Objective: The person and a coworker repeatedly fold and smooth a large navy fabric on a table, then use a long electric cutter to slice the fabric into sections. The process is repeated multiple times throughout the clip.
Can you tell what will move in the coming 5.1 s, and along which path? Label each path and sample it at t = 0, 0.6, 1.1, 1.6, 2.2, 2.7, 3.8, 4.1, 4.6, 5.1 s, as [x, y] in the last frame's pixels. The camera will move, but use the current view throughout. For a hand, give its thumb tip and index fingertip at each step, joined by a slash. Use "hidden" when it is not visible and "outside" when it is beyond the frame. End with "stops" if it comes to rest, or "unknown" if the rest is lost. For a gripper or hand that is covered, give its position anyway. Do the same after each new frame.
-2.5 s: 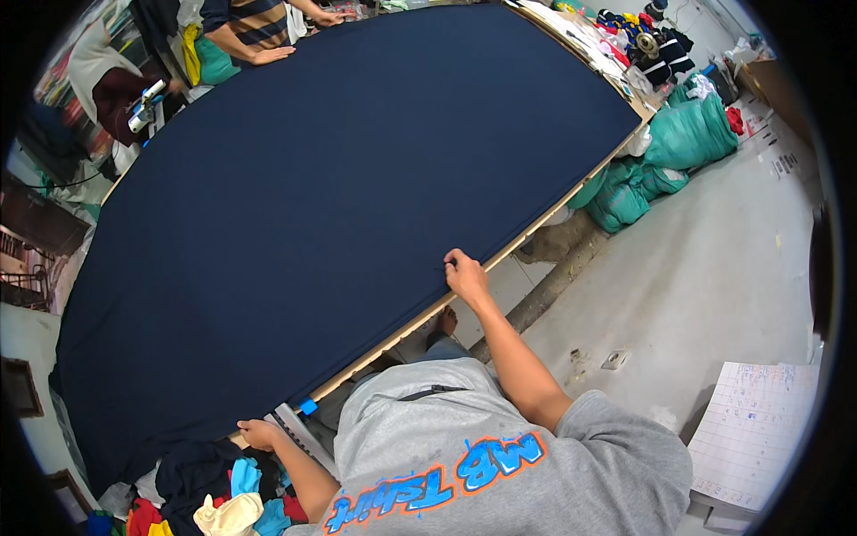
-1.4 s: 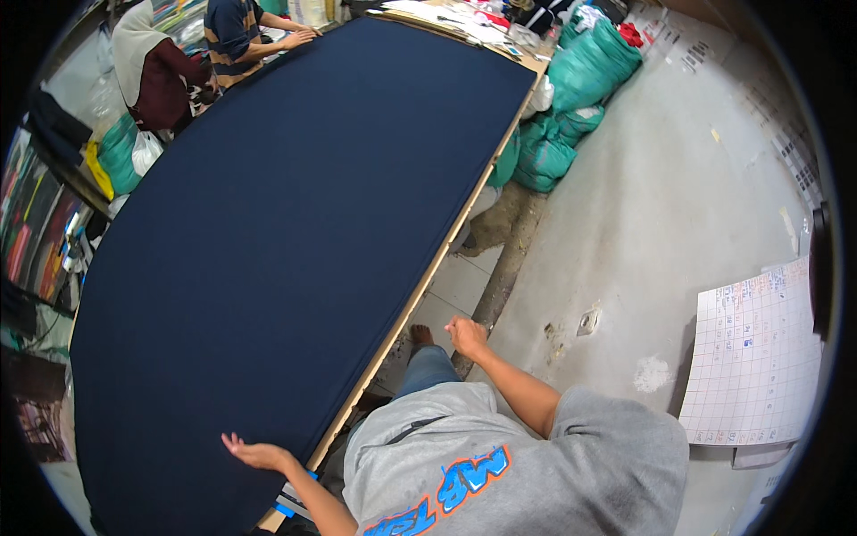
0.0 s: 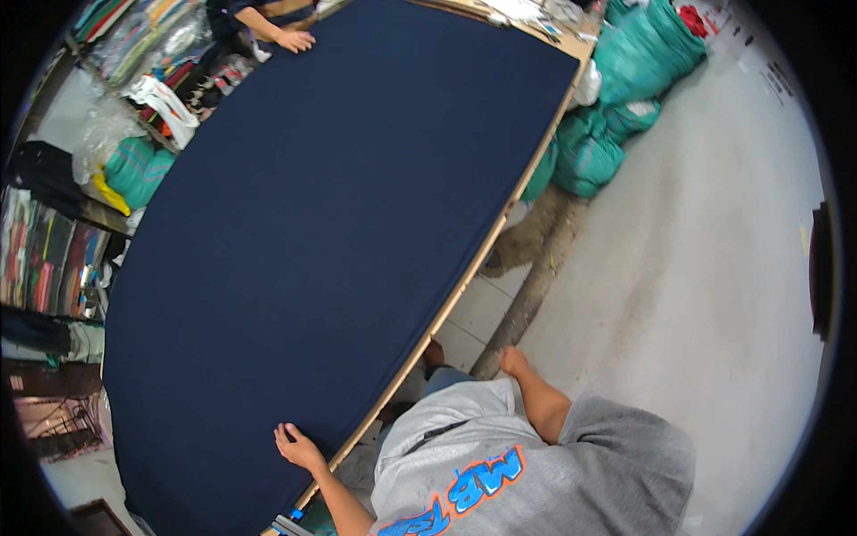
left hand: [282, 422]/[280, 419] outside/[490, 523] unknown
right hand: [499, 352]/[500, 355] [401, 235]/[405, 215] [437, 270]/[444, 245] [480, 404]/[492, 398] [370, 356]/[371, 341] unknown

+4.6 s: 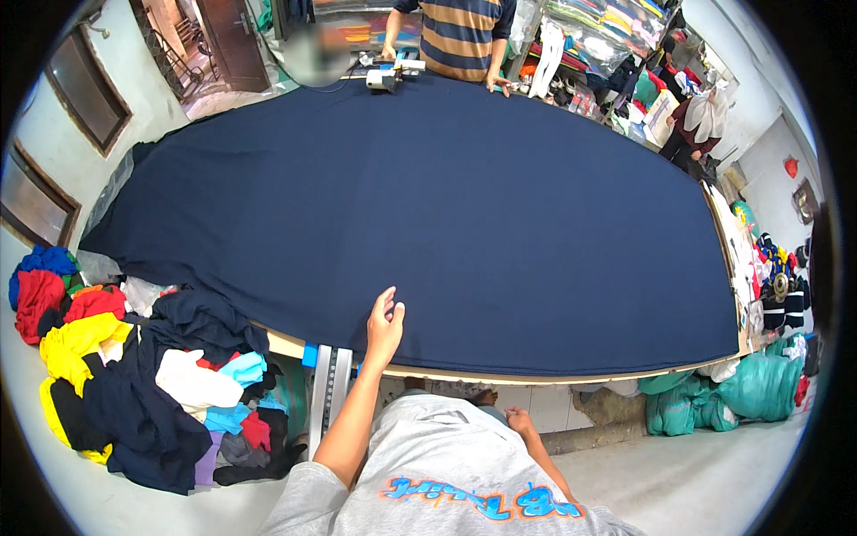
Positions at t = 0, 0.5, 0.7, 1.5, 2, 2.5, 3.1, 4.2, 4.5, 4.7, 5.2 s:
large navy fabric: [422, 228] [422, 228] [422, 228] [422, 228] [422, 228] [422, 228] [422, 228] [411, 134] [690, 169] [749, 233] [707, 227]
electric fabric cutter: [392, 74] [392, 74] [324, 283] [348, 165] hidden hidden hidden hidden hidden hidden hidden
long metal cutter rail: [328, 395] [328, 395] [328, 395] [328, 395] [328, 395] [343, 254] [346, 238] [599, 379] stops
left hand: [400, 304]/[392, 288] [374, 281]/[342, 270] [351, 313]/[313, 319] [469, 212]/[474, 196] [365, 343]/[370, 336] [305, 426]/[315, 438] [286, 407]/[294, 415] [229, 173]/[234, 167] [517, 129]/[494, 118] [713, 177]/[690, 151] [755, 251]/[750, 251]
right hand: [507, 410]/[505, 409] [514, 423]/[512, 423] [510, 410]/[505, 410] [515, 406]/[511, 406] [539, 309]/[539, 302] [380, 312]/[380, 287] [373, 356]/[364, 333] [511, 468]/[506, 467] [614, 448]/[611, 447] [647, 435]/[643, 433] [636, 451]/[633, 450]

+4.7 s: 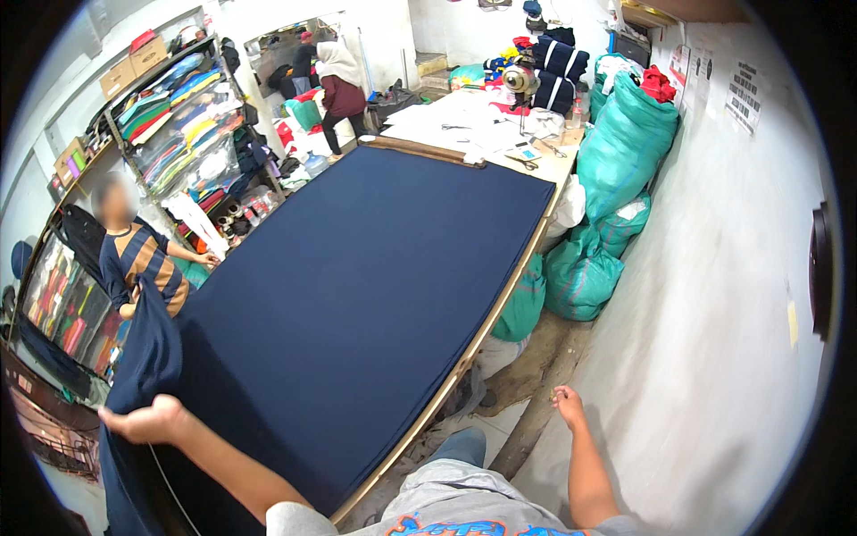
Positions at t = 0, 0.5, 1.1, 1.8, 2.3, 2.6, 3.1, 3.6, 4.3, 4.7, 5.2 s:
large navy fabric: [141, 375] [272, 269] [363, 239] [403, 171] [427, 163] [426, 189] [404, 201] [421, 208] [414, 228] [428, 191] [439, 203]
long wooden weight bar: [422, 150] [422, 150] [422, 150] [434, 148] [455, 138] stops
left hand: [104, 408]/[103, 397] [379, 152]/[385, 155] [446, 251]/[455, 265] [478, 219]/[482, 232] [502, 179]/[509, 188] [499, 186]/[508, 193] [415, 284]/[410, 291] [429, 277]/[425, 298] [428, 339]/[436, 348] [441, 267]/[462, 285] [453, 244]/[467, 270]
right hand: [558, 391]/[553, 392] [581, 390]/[578, 391] [525, 198]/[521, 192] [486, 176]/[480, 163] [508, 167]/[503, 166] [511, 178]/[511, 206] [531, 157]/[531, 168] [528, 160]/[529, 169] [533, 198]/[534, 202] [533, 169]/[532, 172] [538, 168]/[538, 174]

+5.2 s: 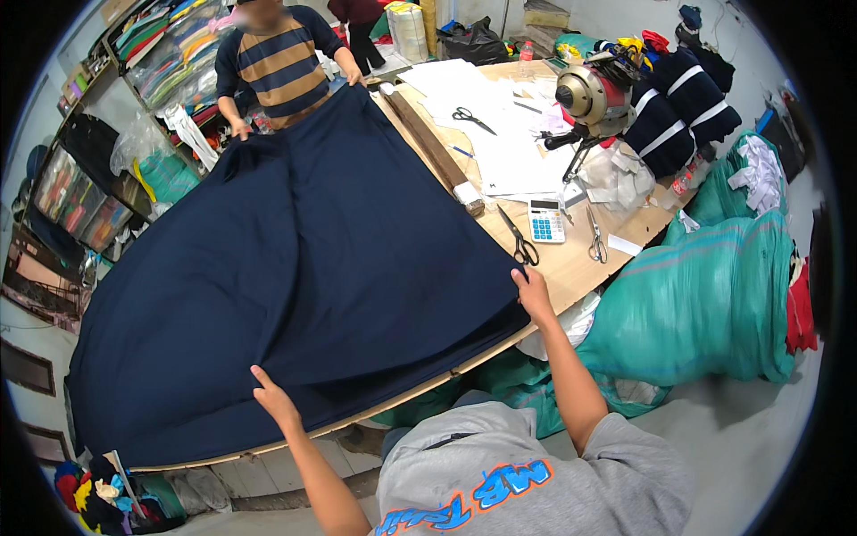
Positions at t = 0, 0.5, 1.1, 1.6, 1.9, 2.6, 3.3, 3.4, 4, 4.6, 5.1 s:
large navy fabric: [295, 281] [307, 276] [288, 285] [302, 283] [297, 285] [294, 293] [308, 296] [307, 296] [296, 298] stops
left hand: [252, 366]/[274, 387] [262, 396]/[280, 398] [230, 363]/[252, 367] [240, 423]/[258, 419] [258, 424]/[276, 425] [256, 427]/[281, 429] [262, 426]/[279, 438] [262, 427]/[279, 439] [311, 365]/[302, 357] [313, 378]/[300, 368] [319, 372]/[304, 363]
right hand: [513, 270]/[511, 276] [524, 291]/[526, 296] [519, 284]/[519, 289] [528, 290]/[528, 293] [522, 302]/[525, 303] [534, 297]/[537, 299] [533, 306]/[537, 307] [532, 307]/[537, 307] [435, 321]/[434, 294] [470, 219]/[476, 194] [458, 205]/[463, 179]

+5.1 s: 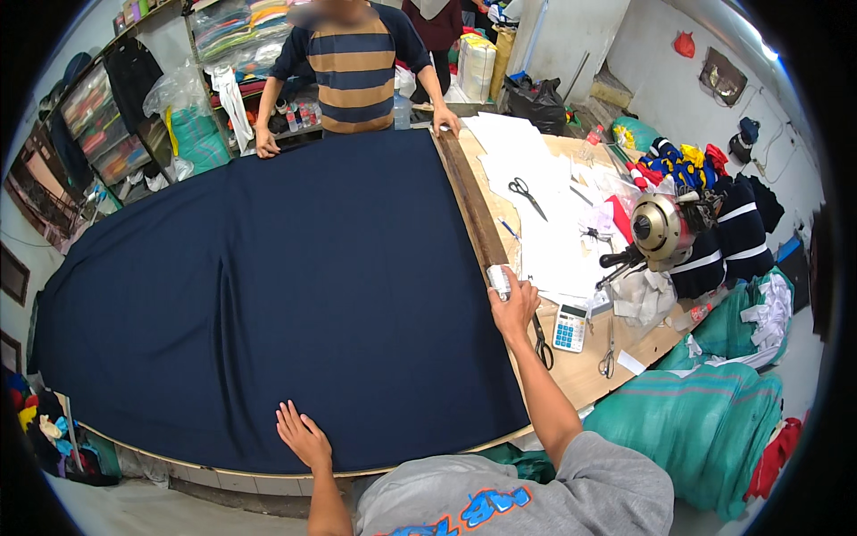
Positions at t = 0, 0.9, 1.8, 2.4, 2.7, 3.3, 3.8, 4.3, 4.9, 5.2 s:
large navy fabric: [288, 301] [288, 301] [144, 335] [118, 331] [99, 347] [107, 340] [117, 334] [109, 346] [100, 351] [105, 352]
long wooden weight bar: [473, 204] [378, 256] stops
left hand: [302, 417]/[289, 403] [224, 488]/[226, 480] [220, 526]/[225, 523] [95, 414]/[99, 415] [92, 398]/[96, 402] [61, 373]/[72, 380] [51, 385]/[59, 391] [75, 391]/[80, 396] [65, 398]/[71, 403] [70, 400]/[77, 408]
right hand: [492, 292]/[506, 268] [269, 446]/[261, 437] [207, 409]/[207, 407] [174, 396]/[174, 392] [162, 399]/[164, 395] [140, 407]/[138, 401] [105, 416]/[102, 414] [142, 424]/[151, 431] [135, 433]/[134, 438] [144, 434]/[142, 441]

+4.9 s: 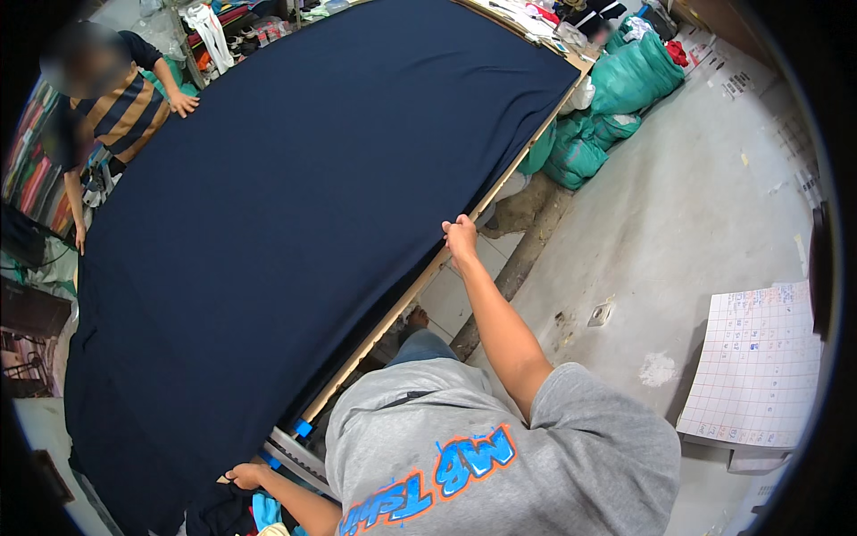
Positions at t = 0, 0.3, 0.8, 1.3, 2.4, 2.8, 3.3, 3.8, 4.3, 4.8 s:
large navy fabric: [288, 221] [289, 226] [281, 230] [317, 193] [428, 101] [433, 101] [437, 101] [440, 95] stops
left hand: [225, 474]/[236, 477] [233, 466]/[249, 470] [233, 466]/[247, 471] [226, 456]/[235, 458] [476, 178]/[481, 152] [492, 164]/[492, 147] [503, 173]/[502, 159] [459, 166]/[457, 159] [434, 204]/[416, 185] [445, 217]/[443, 215]
right hand: [443, 224]/[451, 227] [442, 228]/[450, 233] [440, 231]/[447, 231] [444, 223]/[449, 223] [508, 126]/[507, 136] [527, 124]/[529, 128] [538, 129]/[541, 132] [489, 124]/[496, 114] [490, 119]/[499, 107] [494, 163]/[497, 147]

